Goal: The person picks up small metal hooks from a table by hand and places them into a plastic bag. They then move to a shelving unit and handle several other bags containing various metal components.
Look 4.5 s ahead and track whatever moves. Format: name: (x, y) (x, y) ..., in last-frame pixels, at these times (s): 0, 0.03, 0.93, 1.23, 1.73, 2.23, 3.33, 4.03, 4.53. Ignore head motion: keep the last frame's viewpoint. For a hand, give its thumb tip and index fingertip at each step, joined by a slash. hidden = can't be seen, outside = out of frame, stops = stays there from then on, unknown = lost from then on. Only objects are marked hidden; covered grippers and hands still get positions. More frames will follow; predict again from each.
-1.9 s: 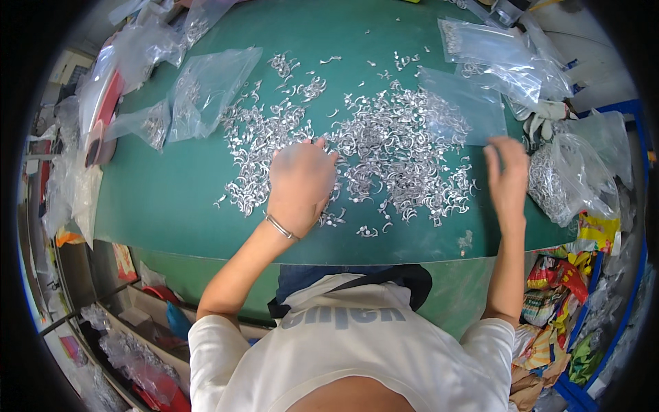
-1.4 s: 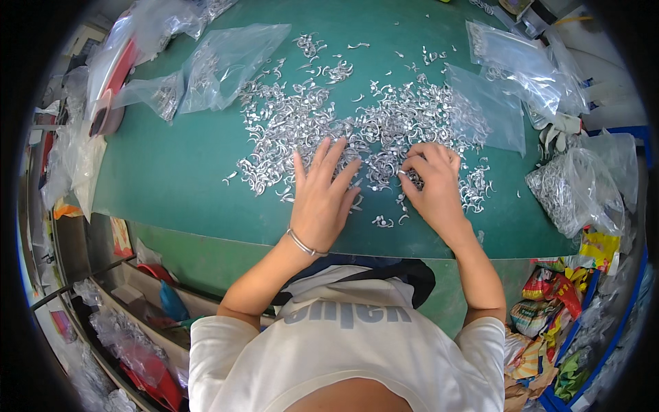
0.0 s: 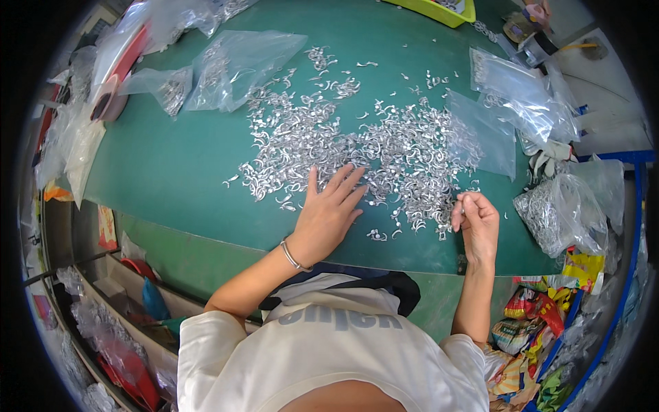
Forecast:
empty clear zip bag: (482, 134) (482, 134) (482, 134) (482, 134) (482, 134) (482, 134) (533, 141) (517, 133) (522, 131)
small metal hook: (462, 206) (462, 208) (432, 200) (448, 202) (507, 211) hidden hidden hidden hidden
left hand: (355, 211)/(365, 189) (352, 210)/(363, 189) (299, 192)/(299, 168) (317, 220)/(324, 205) (298, 192)/(304, 174) (306, 193)/(309, 166) (263, 183)/(246, 154) (276, 185)/(262, 155) (257, 206)/(242, 180)
right hand: (465, 197)/(457, 196) (465, 197)/(456, 196) (434, 202)/(427, 193) (452, 202)/(446, 189) (513, 212)/(514, 207) (518, 223)/(522, 221) (556, 171)/(549, 159) (518, 162)/(538, 158) (509, 150)/(509, 147)

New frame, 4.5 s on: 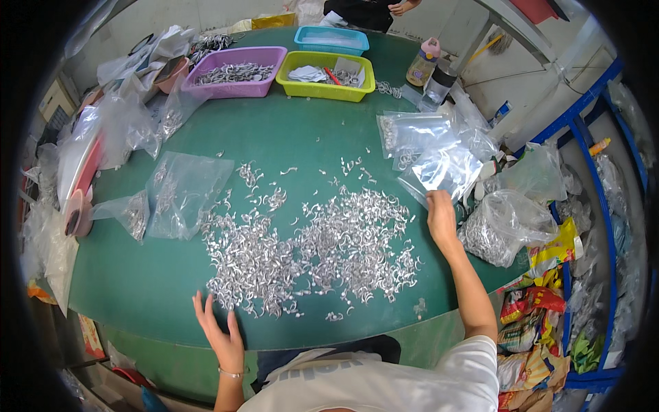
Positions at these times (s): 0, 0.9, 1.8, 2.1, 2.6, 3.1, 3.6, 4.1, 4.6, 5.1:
empty clear zip bag: (438, 177) (426, 195) stops
large clear bag of metal rings: (472, 122) (472, 122) (472, 122) (472, 122) (472, 122) (466, 128) (467, 119) (492, 98) (305, 178) (184, 279)
clear zip bag of metal beads: (414, 133) (414, 133) (414, 133) (411, 138) (392, 137) (394, 144) stops
left hand: (230, 314)/(212, 296) (232, 319)/(220, 305) (233, 318)/(225, 305) (231, 317)/(225, 305) (233, 316)/(226, 305) (233, 316)/(227, 305) (232, 316)/(226, 305) (232, 315)/(225, 304) (301, 273)/(281, 219) (233, 336)/(211, 292)
right hand: (433, 197)/(433, 194) (423, 130)/(431, 138) (457, 156)/(463, 166) (446, 136)/(448, 143) (428, 121)/(427, 131) (470, 153)/(477, 158) (480, 127)/(478, 127) (534, 100)/(532, 96) (433, 94)/(425, 94) (239, 179)/(226, 177)

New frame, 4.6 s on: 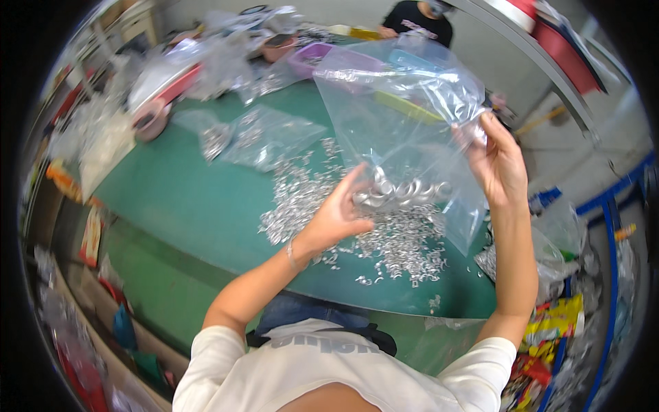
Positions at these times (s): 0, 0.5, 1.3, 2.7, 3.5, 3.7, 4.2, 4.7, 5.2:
large clear bag of metal rings: (404, 139) (272, 180) (101, 350) (105, 378) hidden hidden hidden hidden hidden
left hand: (367, 214)/(362, 174) (291, 241)/(286, 202) (105, 356)/(108, 346) (105, 363)/(104, 376) (250, 253)/(246, 234) (254, 254)/(250, 236) (254, 255)/(253, 238) (258, 257)/(260, 245) (258, 258)/(262, 248)
right hand: (491, 114)/(486, 112) (361, 123)/(349, 119) (230, 276)/(231, 277) (251, 258)/(250, 259) (522, 200)/(522, 195) (518, 189)/(516, 190) (484, 194)/(485, 209) (480, 202)/(473, 208) (491, 179)/(485, 181)

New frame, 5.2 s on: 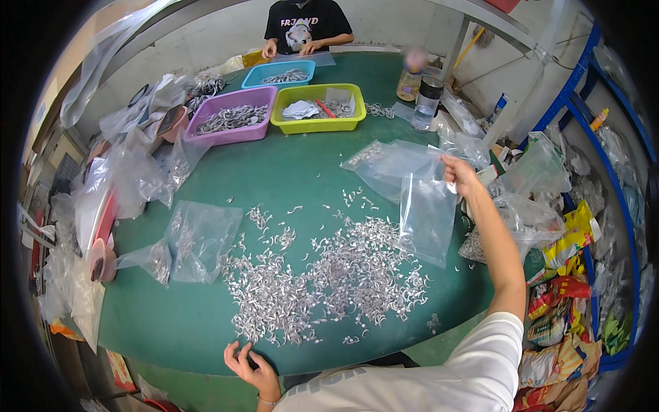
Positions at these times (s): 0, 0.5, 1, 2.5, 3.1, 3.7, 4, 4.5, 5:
clear zip bag of metal beads: (385, 168) (385, 168) (390, 169) (357, 263) (356, 286) (359, 291) (361, 269) (347, 255) (346, 261)
left hand: (251, 355)/(249, 347) (251, 355)/(251, 347) (252, 355)/(252, 347) (308, 305)/(308, 269) (288, 307)/(300, 279) (283, 308)/(299, 279) (276, 305)/(285, 274) (316, 312)/(308, 274) (321, 296)/(301, 254)
right hand: (443, 155)/(437, 160) (455, 141)/(455, 149) (412, 170)/(417, 182) (350, 203)/(374, 201) (365, 262)/(377, 272) (346, 289)/(329, 286) (397, 214)/(363, 186) (366, 260)/(348, 264) (360, 272)/(343, 272)

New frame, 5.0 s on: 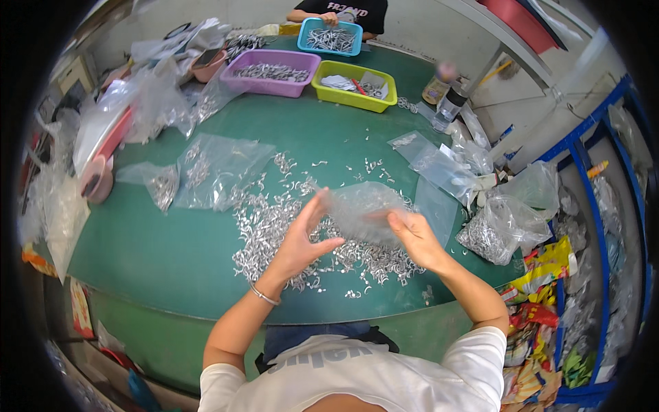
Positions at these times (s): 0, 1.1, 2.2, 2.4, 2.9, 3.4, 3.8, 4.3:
clear zip bag of metal beads: (366, 213) (391, 168) (395, 174) (401, 165) (408, 155) (398, 164) (387, 167) (382, 175)
small clear bag of thin metal rings: (445, 173) (445, 173) (445, 173) (445, 170) (448, 156) (437, 135) (417, 160) (430, 118)
left hand: (340, 239)/(327, 197) (375, 150)/(377, 153) (388, 154)/(386, 155) (389, 142)/(389, 140) (402, 127)/(403, 126) (394, 134)/(398, 126) (370, 145)/(379, 131) (360, 157)/(363, 154)
right hand: (388, 215)/(367, 219) (449, 132)/(447, 134) (404, 172)/(399, 155) (451, 178)/(465, 175) (450, 157)/(447, 159) (448, 130)/(444, 132) (432, 138)/(433, 131) (443, 123)/(431, 125)

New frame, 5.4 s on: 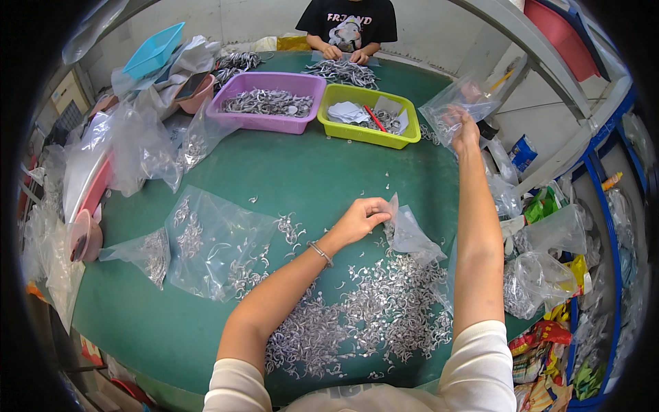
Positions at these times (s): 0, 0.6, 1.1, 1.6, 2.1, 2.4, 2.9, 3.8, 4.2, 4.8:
clear zip bag of metal beads: (412, 232) (413, 233) (411, 218) (430, 194) (491, 185) (470, 178) (425, 193) (425, 193) (437, 194) (495, 185)
small clear bag of thin metal rings: (458, 108) (466, 115) (433, 213) (449, 193) (500, 186) (480, 175) (456, 179) (439, 96) hidden hidden
left hand: (386, 217)/(391, 214) (384, 217)/(391, 214) (387, 205)/(390, 203) (392, 191)/(394, 176) (366, 230)/(373, 218) (363, 256)/(369, 238) (383, 258)/(386, 231) (282, 311)/(284, 297) (285, 319)/(288, 305) (284, 317)/(287, 304)
right hand: (465, 113)/(455, 107) (470, 119)/(463, 110) (434, 212)/(417, 208) (462, 204)/(450, 209) (503, 192)/(497, 189) (492, 191)/(488, 187) (460, 200)/(463, 195) (452, 106)/(446, 105) (458, 228)/(453, 199) (504, 196)/(501, 196)

